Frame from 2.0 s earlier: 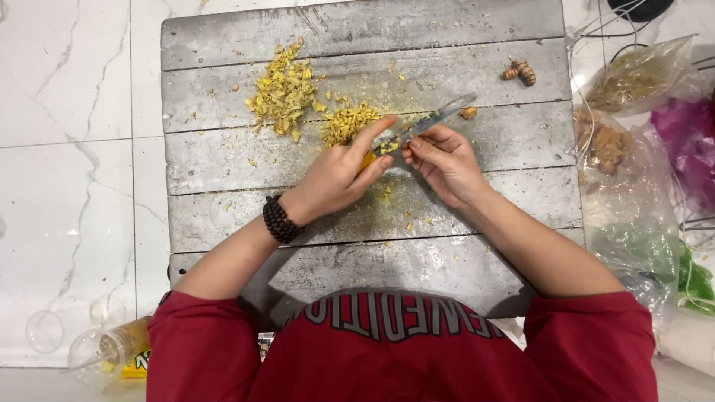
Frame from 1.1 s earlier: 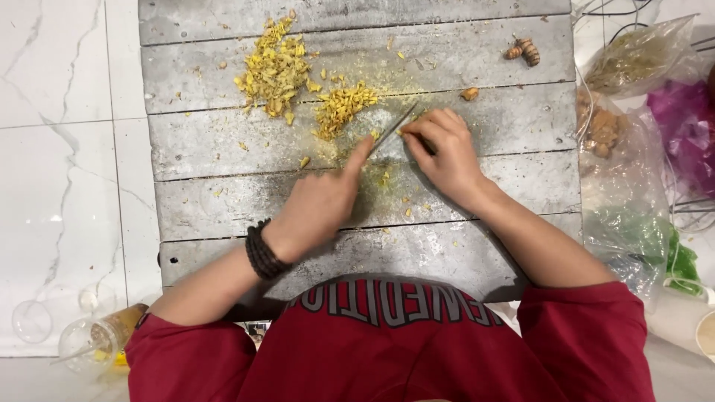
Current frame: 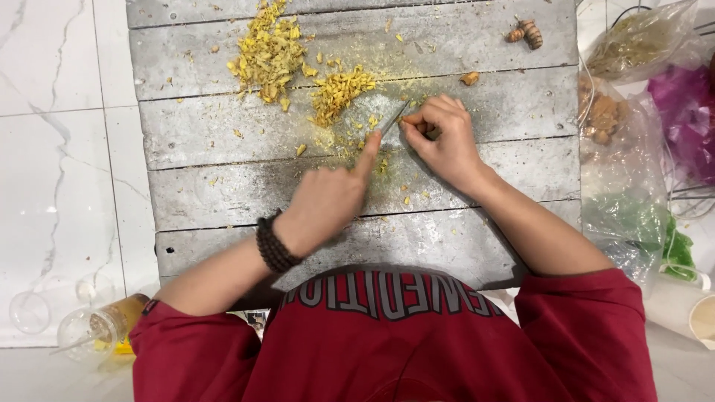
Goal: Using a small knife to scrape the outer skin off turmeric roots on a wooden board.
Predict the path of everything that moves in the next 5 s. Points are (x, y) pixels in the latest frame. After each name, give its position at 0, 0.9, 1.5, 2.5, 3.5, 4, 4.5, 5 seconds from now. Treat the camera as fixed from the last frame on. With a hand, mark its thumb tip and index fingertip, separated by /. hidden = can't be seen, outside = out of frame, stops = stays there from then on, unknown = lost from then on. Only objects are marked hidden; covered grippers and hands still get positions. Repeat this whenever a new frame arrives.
small knife with yellow handle: (383, 132) (389, 139) (383, 140) (376, 142) (400, 129) (384, 134) (392, 169) (417, 211)
left hand: (349, 176)/(374, 133) (353, 185)/(385, 144) (347, 173)/(387, 140) (356, 168)/(378, 127) (359, 182)/(391, 138) (368, 163)/(388, 112) (348, 191)/(411, 184) (373, 231)/(432, 223)
right hand: (405, 124)/(407, 124) (409, 127)/(409, 127) (410, 128)/(412, 129) (406, 125)/(409, 127) (406, 129)/(409, 131) (402, 133)/(403, 130) (416, 194)/(412, 169) (413, 233)/(422, 214)

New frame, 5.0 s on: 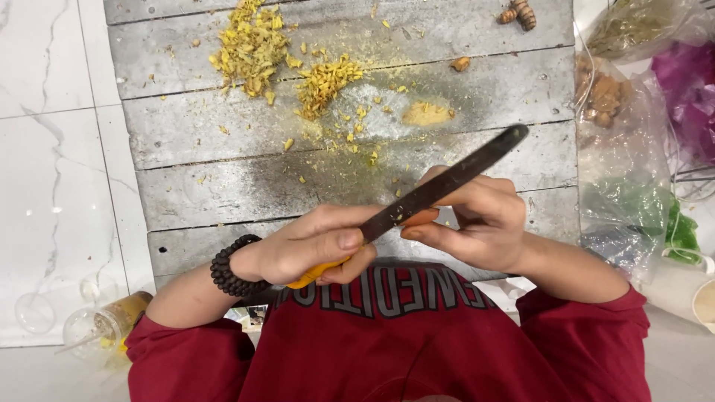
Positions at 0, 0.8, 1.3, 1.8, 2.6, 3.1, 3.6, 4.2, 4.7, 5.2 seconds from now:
small knife with yellow handle: (402, 209) (412, 226) (416, 237) (424, 253) (415, 228) (414, 220) (416, 223) (417, 230) (418, 246) (421, 249)
left hand: (355, 232)/(420, 220) (371, 259)/(418, 240) (379, 264)/(422, 239) (382, 278)/(426, 256) (370, 264)/(402, 280) (379, 265)/(388, 289) (384, 270)/(395, 288) (384, 271)/(421, 264) (385, 281)/(430, 255) (385, 283)/(430, 254)
right hand: (402, 230)/(409, 210) (409, 250)/(416, 239) (415, 261)/(422, 251) (417, 272)/(424, 259) (418, 259)/(418, 244) (425, 257)/(435, 252) (428, 260)/(437, 257) (421, 263)/(431, 262) (422, 266)/(430, 258) (427, 268)/(432, 260)

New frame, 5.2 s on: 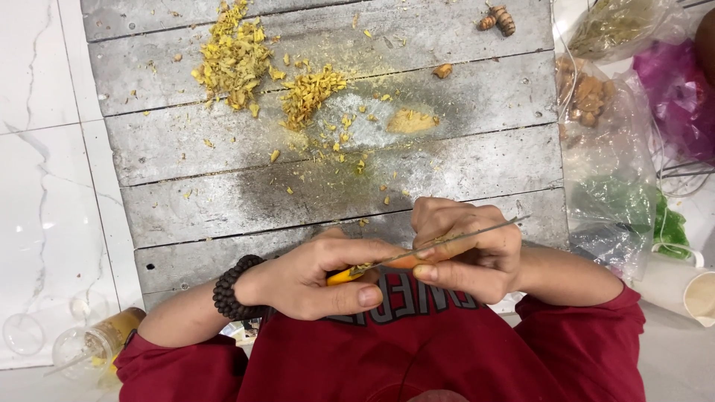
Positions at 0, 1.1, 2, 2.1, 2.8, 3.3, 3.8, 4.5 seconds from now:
small knife with yellow handle: (411, 254) (402, 212) (364, 159) (354, 148) (335, 138) (397, 136) stops
small orange turmeric piece: (444, 70) (444, 70) (444, 70) (444, 70) (427, 77) (387, 127) (382, 124) (381, 125)
left hand: (376, 288)/(421, 258) (379, 247)/(410, 211) (371, 221)/(385, 204) (365, 200)/(360, 203) (359, 144)/(358, 106) (373, 151)/(386, 100) (374, 148)/(388, 103) (375, 145)/(388, 98)
right hand: (418, 271)/(423, 264) (407, 220)/(405, 212) (439, 125)/(436, 127) (447, 81)/(440, 74) (426, 81)/(421, 76) (405, 129)/(391, 106) (393, 126)/(393, 109) (390, 126)/(395, 104)

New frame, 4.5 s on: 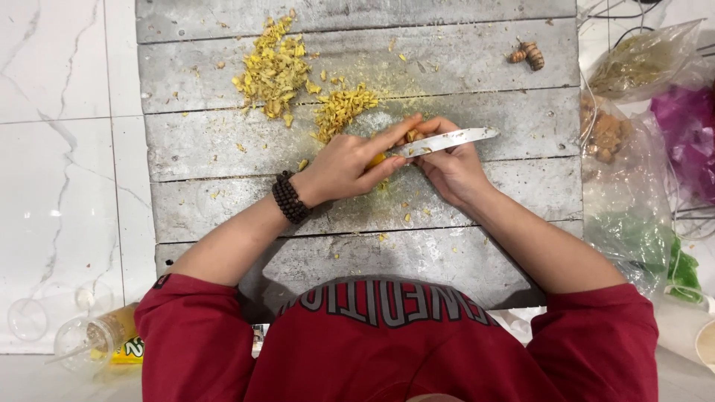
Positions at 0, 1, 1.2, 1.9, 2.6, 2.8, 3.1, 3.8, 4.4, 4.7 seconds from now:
small knife with yellow handle: (420, 147) (424, 138) (424, 138) (426, 124) (423, 123) (418, 107) (431, 150) (433, 148) (431, 120) (434, 140)
small orange turmeric piece: (411, 137) (411, 133) (413, 133) (411, 146) (410, 153) (410, 143) (416, 138) (414, 140) (413, 138) (413, 133)
left hand: (401, 158)/(418, 117) (399, 152)/(415, 118) (404, 151)/(421, 119) (401, 142)/(416, 116) (403, 144)/(420, 121) (395, 132)/(415, 111) (406, 156)/(428, 122) (405, 157)/(428, 120) (400, 141)/(420, 117) (406, 150)/(427, 113)
right hand: (414, 146)/(421, 127) (418, 143)/(418, 125) (419, 143)/(420, 127) (417, 133)/(420, 124) (415, 141)/(413, 131) (417, 142)/(411, 135) (422, 139)/(407, 131) (420, 142)/(415, 132) (422, 132)/(414, 131) (420, 133)/(421, 128)

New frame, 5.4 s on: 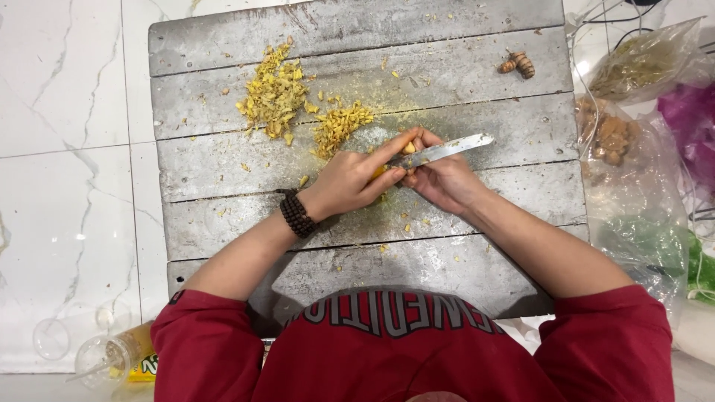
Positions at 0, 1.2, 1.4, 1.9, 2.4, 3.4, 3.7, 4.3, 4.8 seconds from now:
small knife with yellow handle: (425, 156) (421, 152) (419, 157) (424, 160) (426, 163) (420, 157) (415, 159) (416, 166) (415, 169)
left hand: (400, 168)/(416, 131) (395, 167)/(414, 134) (393, 170)/(410, 133) (400, 175)/(413, 136) (399, 179)/(413, 139) (392, 173)/(407, 136) (395, 174)/(407, 139) (391, 181)/(407, 145) (394, 184)/(408, 146)
right hand: (414, 141)/(407, 139) (409, 159)/(412, 146) (406, 158)/(408, 145) (409, 156)/(414, 145) (411, 154)/(417, 151) (407, 158)/(418, 151) stops

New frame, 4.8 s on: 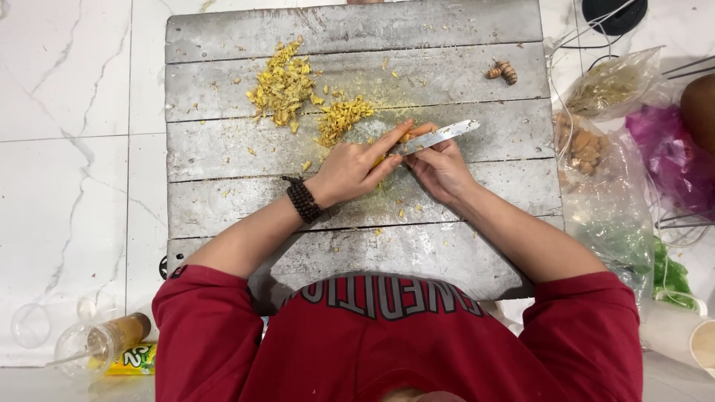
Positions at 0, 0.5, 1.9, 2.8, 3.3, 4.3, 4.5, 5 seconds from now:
right hand: (409, 147)/(414, 133) (412, 142)/(414, 132) (419, 133)/(416, 122) (421, 137)/(420, 121) (414, 144)/(413, 126) stops

